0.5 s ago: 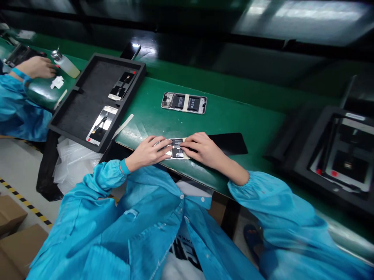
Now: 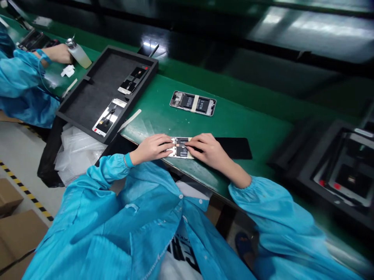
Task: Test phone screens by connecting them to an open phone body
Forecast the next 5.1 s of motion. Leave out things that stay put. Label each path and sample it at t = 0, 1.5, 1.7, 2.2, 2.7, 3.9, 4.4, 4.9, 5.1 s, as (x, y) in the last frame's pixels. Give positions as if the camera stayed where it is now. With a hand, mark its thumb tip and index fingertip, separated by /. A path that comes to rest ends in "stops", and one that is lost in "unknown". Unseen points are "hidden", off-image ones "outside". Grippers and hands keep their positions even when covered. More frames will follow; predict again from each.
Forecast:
open phone body with tape: (183, 148) (186, 148) (189, 148) stops
phone screen panel: (228, 149) (227, 148) (221, 148) (222, 148) (220, 150) (236, 149) (241, 149) (225, 148) (221, 148)
left hand: (172, 152)/(175, 147) (170, 149)/(177, 144) (179, 152)/(185, 133) (182, 157)/(196, 142) (200, 163)/(208, 133) (197, 155)/(204, 133) (197, 155)/(203, 133) (197, 156)/(205, 132) (197, 161)/(206, 132)
right hand: (187, 147)/(183, 146) (194, 150)/(191, 137) (217, 160)/(222, 129) (221, 162)/(224, 134) (219, 163)/(225, 134) (283, 153)/(278, 127) (293, 156)/(275, 135) (256, 144)/(244, 134) (243, 144)/(237, 133)

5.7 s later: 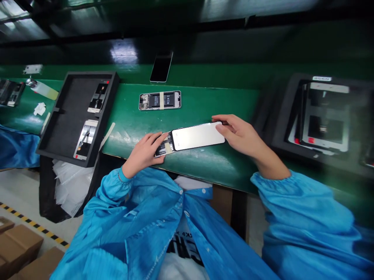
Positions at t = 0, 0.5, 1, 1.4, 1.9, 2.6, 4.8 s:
phone screen panel: (198, 136) (197, 138) (196, 139) (189, 157) (181, 156) (186, 144) hidden
left hand: (161, 154)/(167, 134) (162, 155)/(165, 132) (160, 153)/(162, 138) (162, 152)/(161, 141) (159, 149)/(158, 142) (153, 150)/(153, 148) unknown
right hand: (214, 125)/(209, 119) (214, 126)/(209, 120) (201, 149)/(198, 125) (199, 151)/(199, 124) (178, 169)/(181, 138) (193, 155)/(178, 129) (368, 127)/outside

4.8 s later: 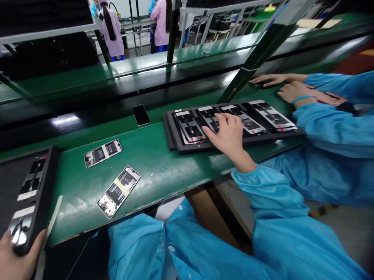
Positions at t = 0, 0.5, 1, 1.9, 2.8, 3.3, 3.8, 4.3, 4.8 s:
open phone body with tape: (119, 191) (119, 191) (122, 187) (127, 186) (127, 188) stops
phone screen panel: (189, 127) (187, 123) (170, 139) (140, 168) (137, 167) stops
right hand: (202, 128)/(213, 116) (188, 128)/(190, 127) unknown

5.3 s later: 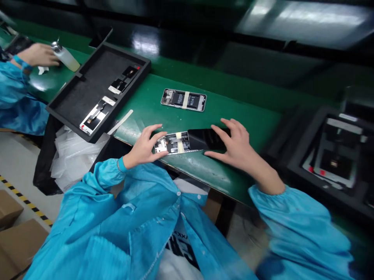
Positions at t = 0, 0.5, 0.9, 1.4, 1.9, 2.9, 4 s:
phone screen panel: (210, 139) (211, 138) (216, 138) (215, 138) (227, 139) (216, 140) (213, 141)
left hand: (169, 153)/(168, 132) (173, 152)/(183, 134) (192, 154)/(193, 127) (195, 150)/(204, 129) (193, 151)/(196, 127) (192, 152)/(197, 127) (171, 154)/(176, 135)
right hand: (205, 151)/(210, 125) (203, 153)/(212, 127) (193, 159)/(199, 139) (229, 142)/(241, 125) (280, 145)/(281, 133) (259, 134)/(258, 128) (239, 136)/(256, 126)

